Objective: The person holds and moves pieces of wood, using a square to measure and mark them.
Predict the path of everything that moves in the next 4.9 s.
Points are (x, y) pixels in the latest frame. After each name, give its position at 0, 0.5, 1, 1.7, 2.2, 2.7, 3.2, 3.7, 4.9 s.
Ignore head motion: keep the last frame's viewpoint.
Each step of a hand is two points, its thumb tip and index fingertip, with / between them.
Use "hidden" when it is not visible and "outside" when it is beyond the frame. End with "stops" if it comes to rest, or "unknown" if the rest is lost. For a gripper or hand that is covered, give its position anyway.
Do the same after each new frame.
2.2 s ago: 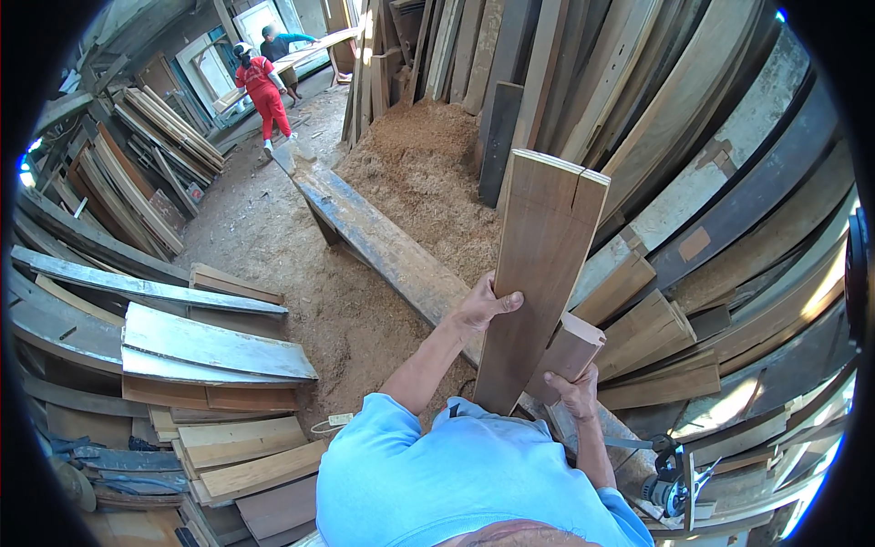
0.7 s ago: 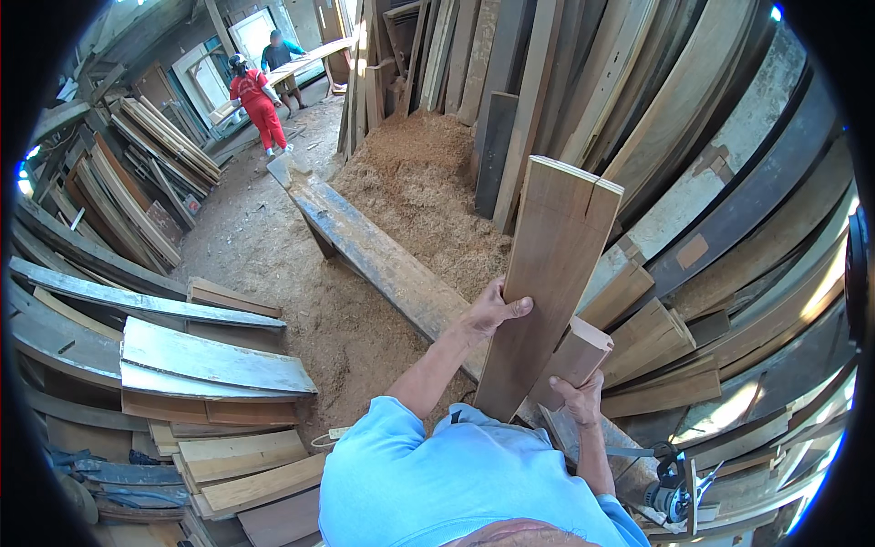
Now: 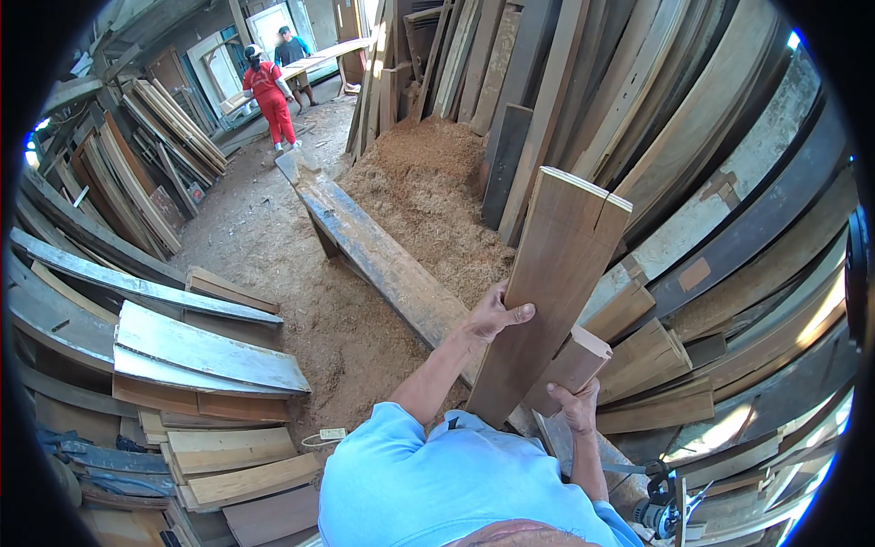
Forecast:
stack of wide brown planks: (552, 290) (556, 291) (558, 291) (541, 290) (524, 287) (522, 284) (531, 283) (530, 281) (523, 288)
short light wooden block: (570, 371) (570, 361) (568, 365) (560, 366) (550, 363) (548, 362) (553, 363) (553, 360) (558, 353)
left hand: (532, 312)/(536, 288) (530, 324)/(531, 290) (530, 327)/(533, 292) (513, 329)/(519, 296) (497, 322)/(504, 289) (497, 319)/(505, 288) (504, 320)/(511, 285) (503, 319)/(508, 282) (494, 327)/(504, 293)
right hand: (552, 387)/(559, 370) (554, 375)/(560, 359) (550, 380)/(557, 365) (542, 382)/(549, 364) (532, 382)/(538, 363) (531, 381)/(538, 362) (535, 381)/(542, 362) (535, 380)/(541, 361) (539, 373)/(544, 352)

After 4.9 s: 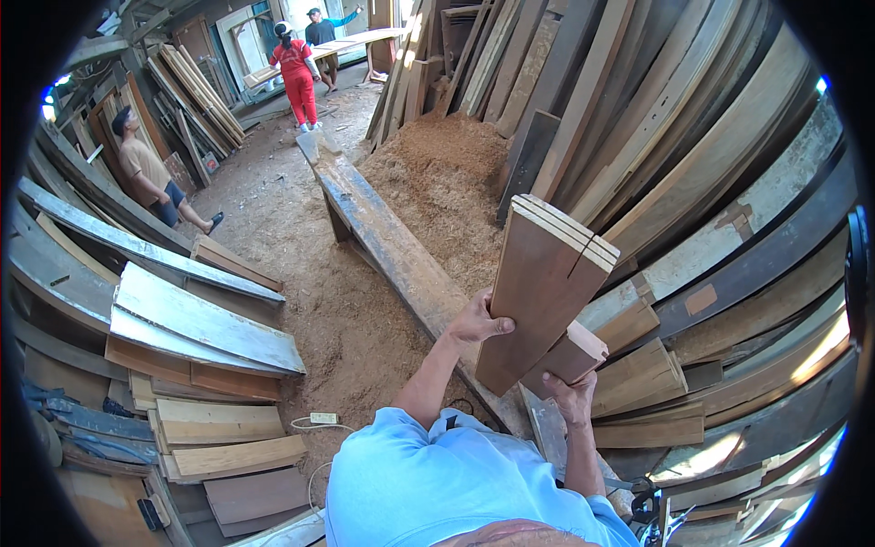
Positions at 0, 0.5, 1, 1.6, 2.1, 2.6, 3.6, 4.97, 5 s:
stack of wide brown planks: (541, 291) (514, 284) (499, 282) (513, 279) (544, 279) stops
short light wooden block: (567, 360) (547, 358) (536, 359) (542, 359) (555, 363) stops
left hand: (510, 327)/(521, 295) (490, 323)/(503, 291) (478, 318)/(487, 283) (487, 312)/(499, 282) (519, 324)/(519, 275) (521, 326)/(522, 289) stops
right hand: (546, 377)/(554, 358) (529, 378)/(535, 357) (521, 376)/(525, 355) (524, 377)/(529, 356) (537, 376)/(544, 360) stops

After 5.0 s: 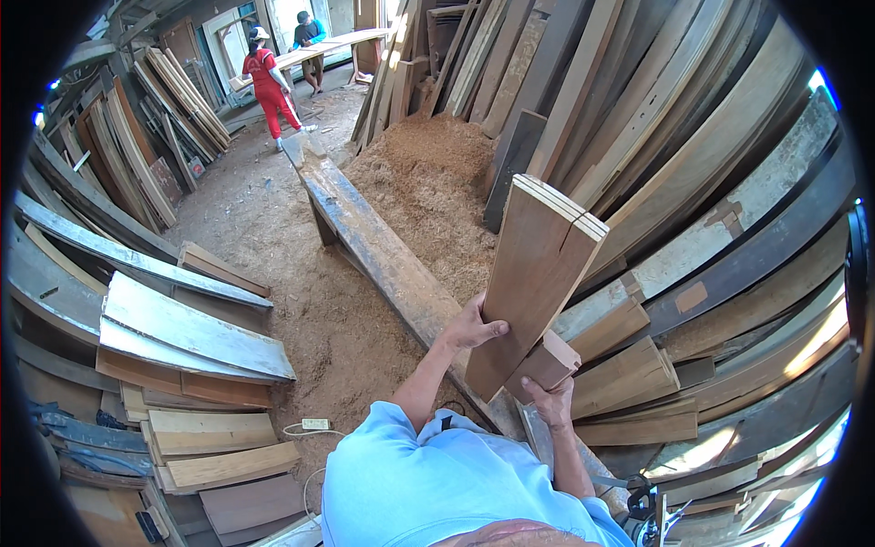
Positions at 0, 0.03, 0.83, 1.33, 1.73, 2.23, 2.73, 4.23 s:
stack of wide brown planks: (533, 280) (533, 281) (527, 277) (525, 277) (518, 277) (529, 278) (529, 280) (568, 291)
short light wooden block: (543, 368) (543, 368) (540, 364) (538, 364) (533, 366) (539, 367) (540, 367) (578, 348)
left hand: (507, 330)/(508, 292) (508, 330)/(508, 292) (503, 326)/(504, 289) (501, 323)/(502, 291) (495, 325)/(497, 291) (503, 326)/(505, 291) (494, 351)/(497, 321) (538, 302)/(530, 296)
right hand: (526, 381)/(533, 365) (526, 381)/(533, 365) (524, 378)/(531, 360) (521, 378)/(529, 360) (516, 380)/(524, 361) (521, 380)/(529, 363) (524, 379)/(532, 363) (574, 344)/(580, 332)

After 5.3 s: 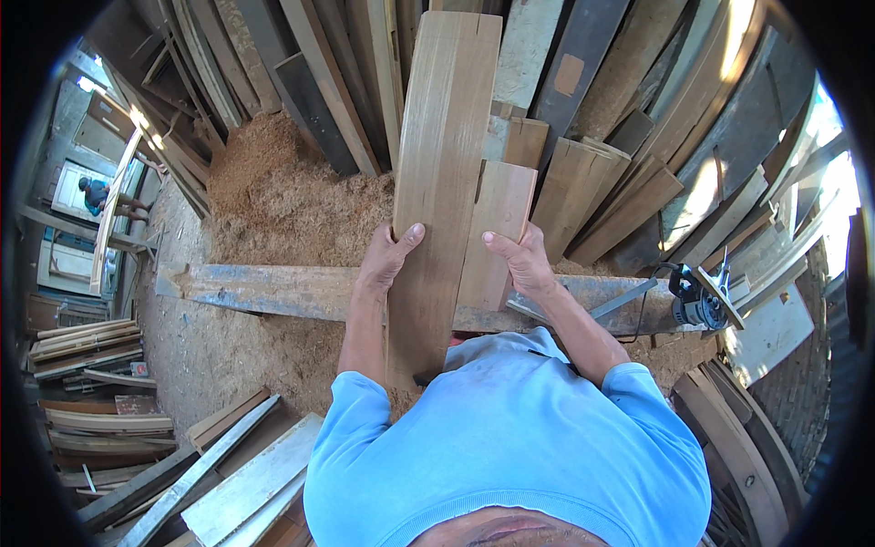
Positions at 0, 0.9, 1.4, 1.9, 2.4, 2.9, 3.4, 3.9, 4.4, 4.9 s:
stack of wide brown planks: (437, 198) (455, 84) (533, 177) (519, 202) (527, 181) stops
short light wooden block: (496, 235) (616, 264) (624, 299) (617, 291) (607, 275) (559, 256) (562, 251) (561, 248) (559, 252) (578, 263)
weathered grey board: (489, 321) (489, 321) (489, 321) (489, 321) (489, 321) (489, 321) (542, 300) (537, 310) (614, 309) (631, 326)
left hand: (425, 226)/(419, 217) (471, 127)/(450, 106) (530, 179)/(524, 162) (519, 188)/(511, 179) (573, 244)/(570, 240) (553, 274)/(559, 265) (565, 278)/(558, 245) (563, 250)/(561, 250) (557, 256)/(560, 249) (574, 274)/(566, 250)
right hand: (487, 238)/(488, 216) (613, 263)/(616, 251) (620, 294)/(626, 288) (639, 286)/(623, 282) (633, 272)/(607, 261) (582, 289)/(596, 283) (548, 317)/(559, 294) (550, 339)/(559, 329) (582, 371)/(605, 365) (589, 374)/(603, 372)

